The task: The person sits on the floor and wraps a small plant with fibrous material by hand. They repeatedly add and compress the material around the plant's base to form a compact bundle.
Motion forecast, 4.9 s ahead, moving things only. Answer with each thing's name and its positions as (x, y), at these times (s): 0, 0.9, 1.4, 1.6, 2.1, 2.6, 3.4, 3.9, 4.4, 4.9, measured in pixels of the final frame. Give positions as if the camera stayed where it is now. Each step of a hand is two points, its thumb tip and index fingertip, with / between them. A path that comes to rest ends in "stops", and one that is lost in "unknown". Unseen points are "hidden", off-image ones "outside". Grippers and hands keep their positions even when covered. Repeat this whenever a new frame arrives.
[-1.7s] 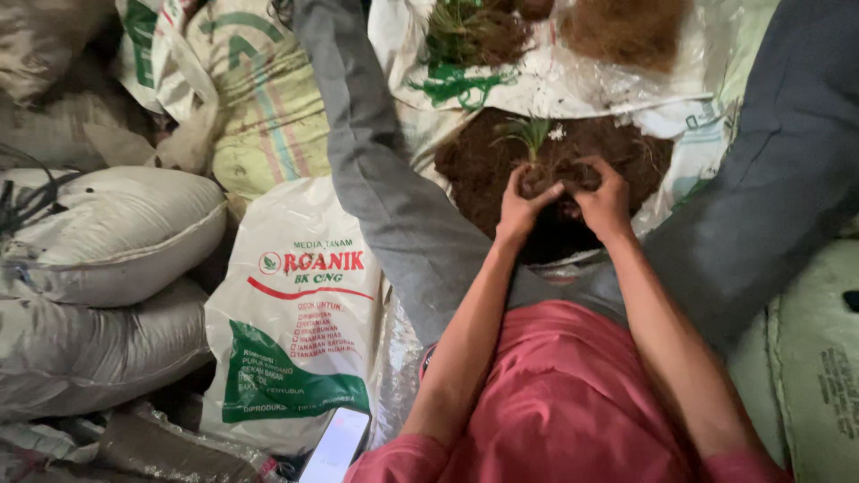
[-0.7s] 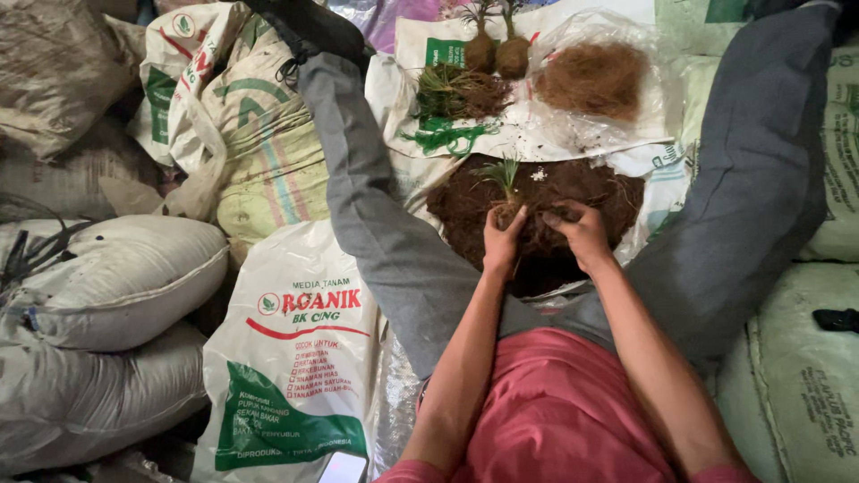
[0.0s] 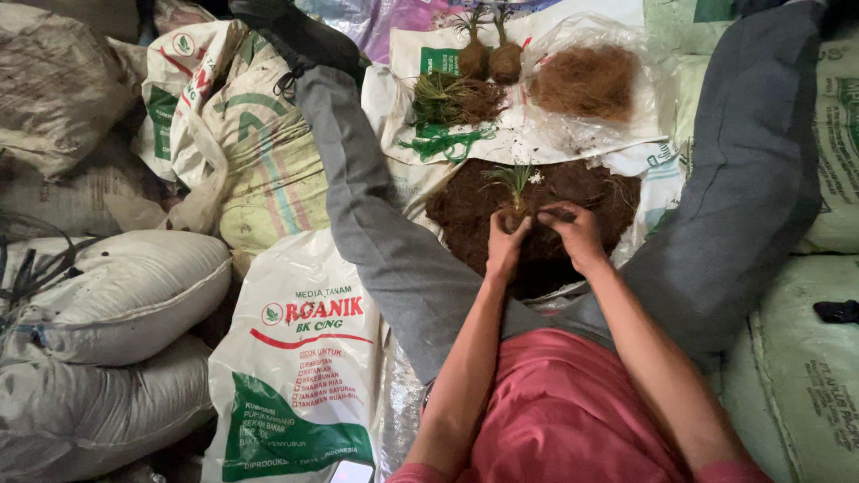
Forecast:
small green plant with soil ball: (518, 220) (532, 229) (540, 231) (541, 231) (531, 233) (535, 234) (527, 215) (526, 215) (524, 220) (521, 229)
left hand: (528, 219)/(508, 210) (537, 231)/(532, 216) (538, 234)/(540, 222) (535, 232)/(539, 216) (504, 218)/(501, 201) (508, 228)/(523, 201) (511, 215)/(508, 206) (514, 215)/(513, 206) (511, 214)/(519, 208) (505, 219)/(516, 211)
right hand: (544, 217)/(542, 211) (569, 198)/(561, 207) (572, 200)/(561, 208) (560, 207)/(546, 209) (555, 202)/(528, 214) (562, 208)/(538, 213) (528, 216)/(537, 199) (524, 217)/(539, 201) (526, 214)/(530, 203) (536, 215)/(531, 211)

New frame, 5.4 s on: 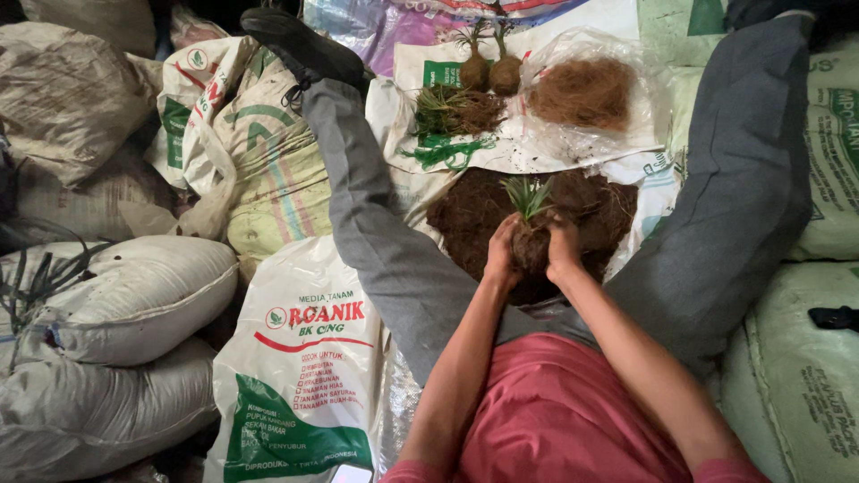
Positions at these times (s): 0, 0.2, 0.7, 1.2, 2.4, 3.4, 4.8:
right hand: (544, 217)/(538, 213) (546, 219)/(534, 219) (550, 218)/(539, 215) (544, 213)/(534, 210) (527, 224)/(535, 210) (533, 220)/(534, 212) (560, 213)/(546, 214)

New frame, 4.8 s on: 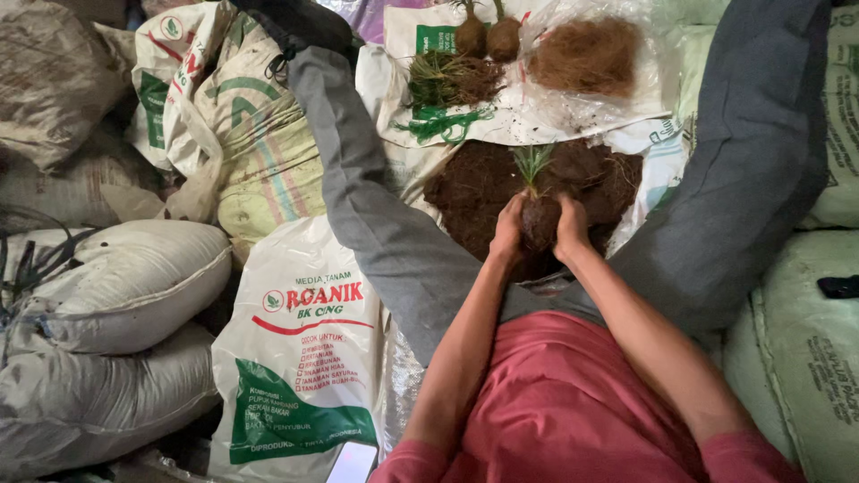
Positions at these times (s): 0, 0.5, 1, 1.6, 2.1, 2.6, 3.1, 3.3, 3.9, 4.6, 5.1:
small green plant with soil ball: (540, 216) (537, 218) (533, 222) (531, 217) (530, 206) (530, 206) (530, 198) (533, 194) (531, 204) (516, 212) (518, 210)
left hand: (522, 194)/(535, 186) (526, 198)/(531, 186) (521, 199)/(529, 192) (499, 195)/(519, 185) (497, 190)/(527, 189) (532, 201)/(521, 188) (493, 191)/(524, 180) (492, 196)/(520, 179) (527, 201)/(503, 178) (493, 199)/(516, 189) (486, 196)/(516, 187)
right hand: (561, 191)/(546, 192) (549, 196)/(542, 198) (550, 196)/(540, 205) (550, 196)/(536, 198) (546, 190)/(530, 189) (548, 192)/(540, 191) (518, 209)/(547, 183) (528, 203)/(541, 186) (553, 191)/(533, 189) (528, 203)/(527, 187) (518, 226)/(527, 177)

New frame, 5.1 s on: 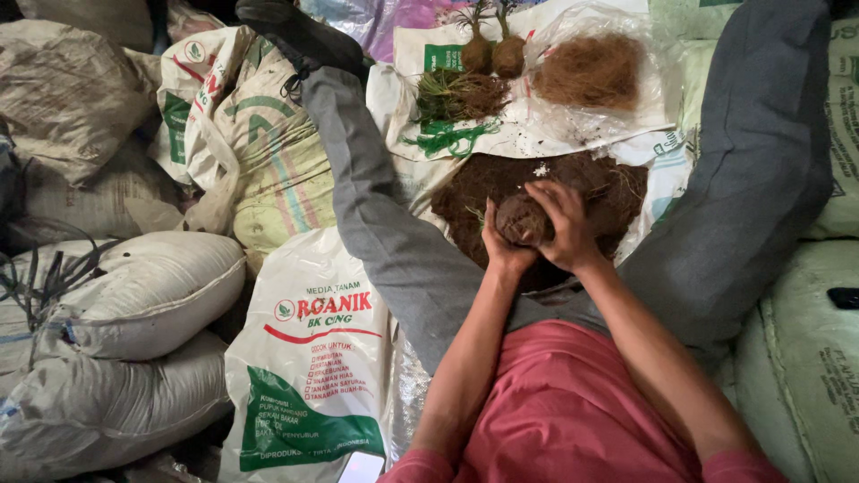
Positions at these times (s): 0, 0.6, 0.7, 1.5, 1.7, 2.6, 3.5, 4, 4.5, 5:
small green plant with soil ball: (521, 219) (521, 218) (516, 217) (514, 224) (514, 225) (531, 220) (534, 217) stops
left hand: (489, 206)/(519, 196) (497, 208)/(512, 202) (497, 211)/(509, 201) (495, 208)/(508, 201) (492, 208)/(503, 205) (517, 203)/(516, 192) (512, 202)/(520, 192) (511, 196)/(537, 193) (529, 206)/(526, 188) (534, 206)/(532, 188)
right hand: (520, 234)/(528, 186) (504, 226)/(518, 195) (501, 225)/(521, 188) (495, 227)/(508, 198) (500, 215)/(508, 206) (541, 202)/(539, 199) (545, 200)/(543, 205) (531, 209)/(540, 200) (546, 204)/(542, 201) (554, 203)/(542, 206)

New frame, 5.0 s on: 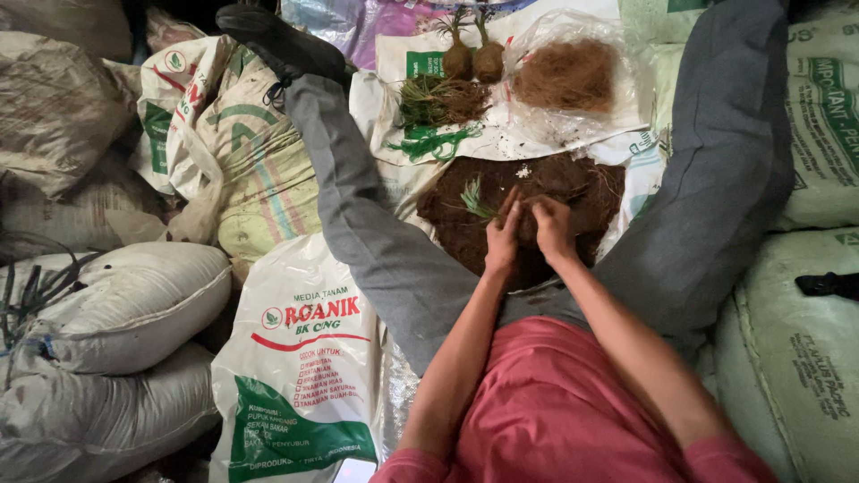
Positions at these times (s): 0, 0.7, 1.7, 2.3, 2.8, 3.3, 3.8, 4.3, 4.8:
left hand: (517, 207)/(515, 190) (524, 209)/(521, 196) (498, 202)/(527, 205) (509, 206)/(523, 206) (503, 208)/(519, 208) (506, 201)/(531, 210) (494, 203)/(514, 196) (502, 208)/(508, 197) (500, 208)/(507, 199)
right hand: (537, 204)/(525, 207) (542, 206)/(532, 204) (502, 221)/(512, 209) (510, 223)/(516, 208) (503, 220)/(511, 206) (518, 210)/(524, 202) (533, 204)/(523, 201) (533, 207)/(522, 206) (517, 210)/(514, 204)

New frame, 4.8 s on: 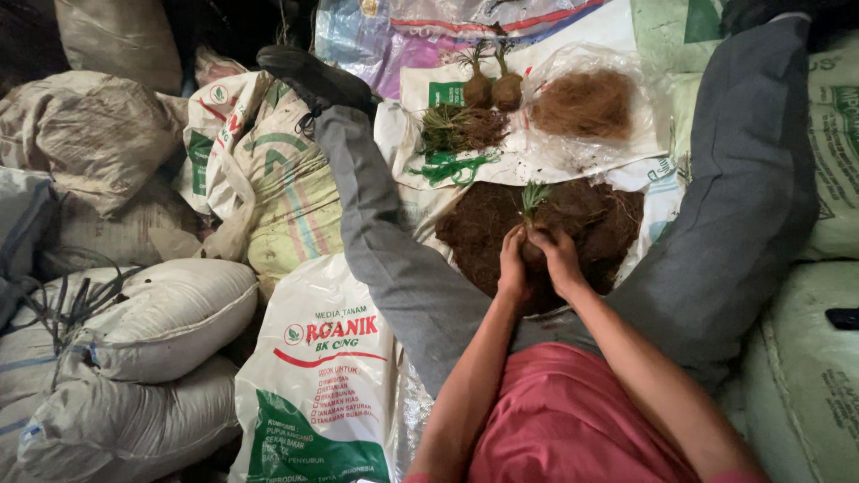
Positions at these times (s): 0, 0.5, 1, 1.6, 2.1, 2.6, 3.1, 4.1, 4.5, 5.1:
small green plant with soil ball: (534, 246) (530, 247) (535, 251) (541, 251) (543, 248) (542, 247) (546, 249) (545, 251) (549, 257) (545, 265)
left hand: (519, 233)/(526, 224) (515, 236)/(521, 226) (524, 236)/(530, 221) (524, 239)/(525, 220) (548, 250)/(537, 222) (549, 250)/(537, 224) (545, 244)/(538, 223) (524, 235)/(534, 218) (534, 239)/(535, 222) (531, 238)/(540, 231)
right hand: (536, 236)/(533, 230) (540, 235)/(531, 232) (547, 238)/(538, 231) (556, 232)/(545, 227) (560, 233)/(551, 228) (557, 234)/(551, 229) (562, 238)/(550, 235) (563, 229)/(549, 228) (561, 233)/(549, 234) (555, 235)/(545, 240)

